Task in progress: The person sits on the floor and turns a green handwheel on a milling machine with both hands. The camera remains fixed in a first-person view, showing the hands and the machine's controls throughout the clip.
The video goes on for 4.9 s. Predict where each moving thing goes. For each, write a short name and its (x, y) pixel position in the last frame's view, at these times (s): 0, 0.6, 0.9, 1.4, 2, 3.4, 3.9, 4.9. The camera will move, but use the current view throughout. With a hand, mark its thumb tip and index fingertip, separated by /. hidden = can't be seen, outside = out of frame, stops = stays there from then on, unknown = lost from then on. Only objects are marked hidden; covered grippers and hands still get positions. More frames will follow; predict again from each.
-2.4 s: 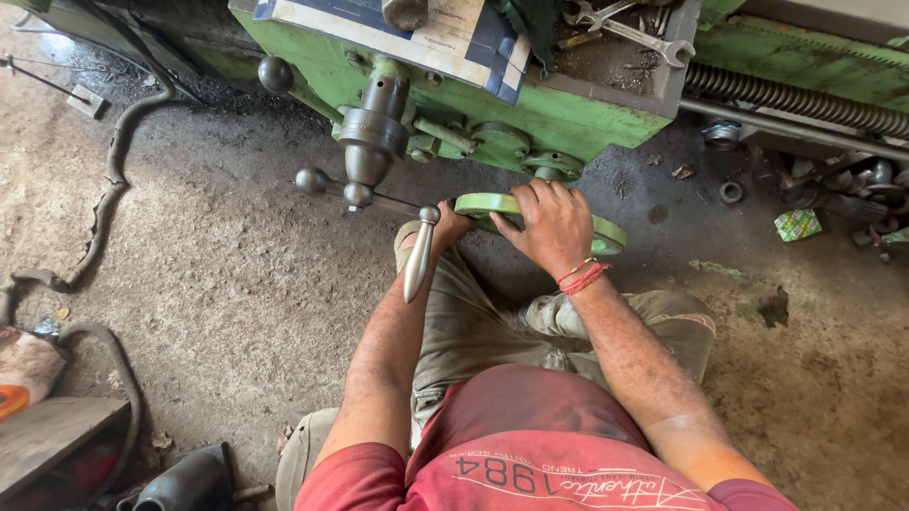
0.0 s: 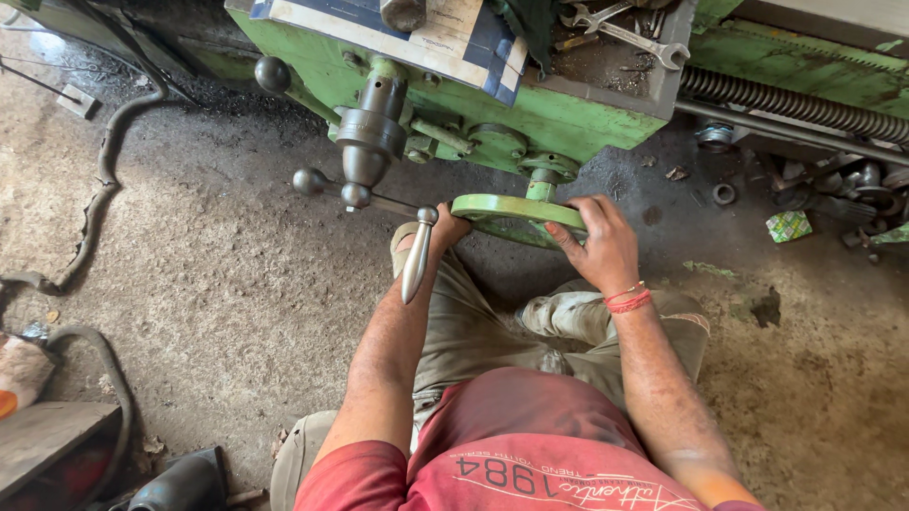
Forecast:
left hand: (476, 215)/(473, 210) (469, 224)/(453, 204) (484, 214)/(476, 188) (493, 194)/(475, 200) (487, 195)/(472, 202) stops
right hand: (542, 225)/(568, 209) (541, 229)/(572, 212) (544, 233)/(575, 212) (562, 243)/(584, 224) (571, 246)/(598, 235) stops

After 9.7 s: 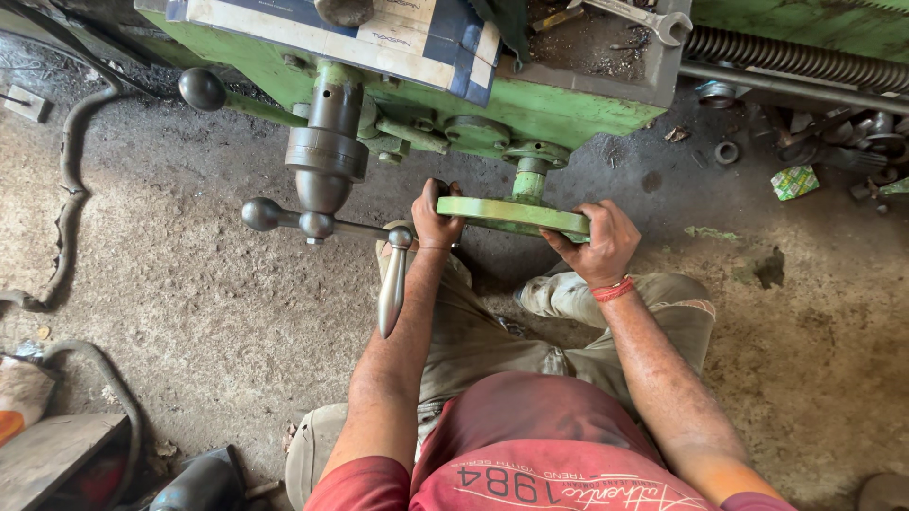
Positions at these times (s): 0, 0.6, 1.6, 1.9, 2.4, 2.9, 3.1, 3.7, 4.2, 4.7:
green handwheel: (516, 216) (514, 218) (513, 222) (511, 220) (511, 219) (510, 215) (524, 218) (535, 220) (544, 222) (543, 208)
left hand: (457, 185)/(444, 196) (456, 186)/(445, 196) (455, 193)/(444, 200) (454, 193)/(443, 200) (454, 193)/(445, 200) (458, 197)/(447, 197) (469, 220)/(451, 183) (509, 223)/(510, 192) (496, 202)/(498, 176) (484, 193)/(493, 170)
right hand: (537, 227)/(582, 210) (535, 228)/(577, 210) (531, 234)/(573, 216) (528, 234)/(571, 216) (529, 233)/(569, 214) (532, 232)/(566, 213) (538, 231)/(572, 204) (545, 223)/(568, 202) (561, 230)/(582, 212) (582, 219)/(597, 206)

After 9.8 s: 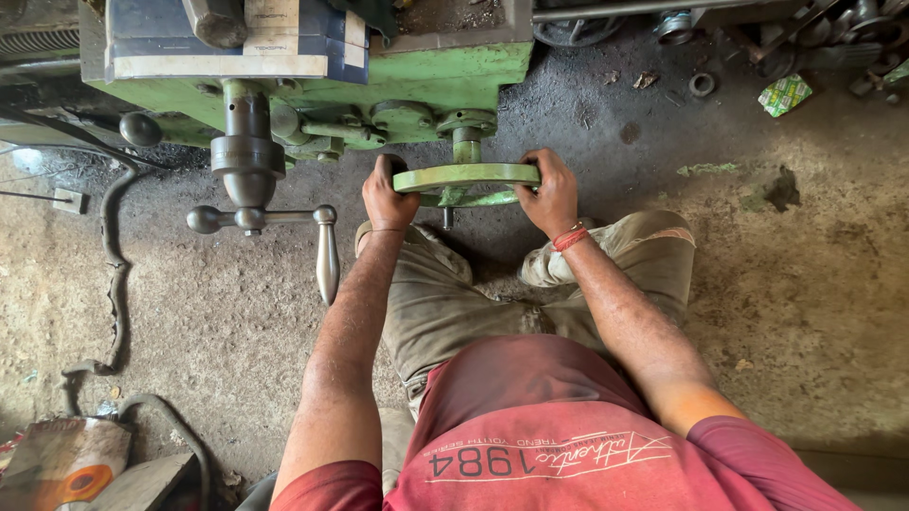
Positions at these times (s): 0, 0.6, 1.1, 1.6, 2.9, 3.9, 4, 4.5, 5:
right hand: (519, 177)/(526, 164) (521, 178)/(526, 164) (519, 170)/(528, 164) (515, 167)/(528, 163) (518, 166)/(529, 161) (510, 164)/(522, 161) (510, 165)/(522, 161) (511, 174)/(521, 165) (503, 186)/(516, 169)

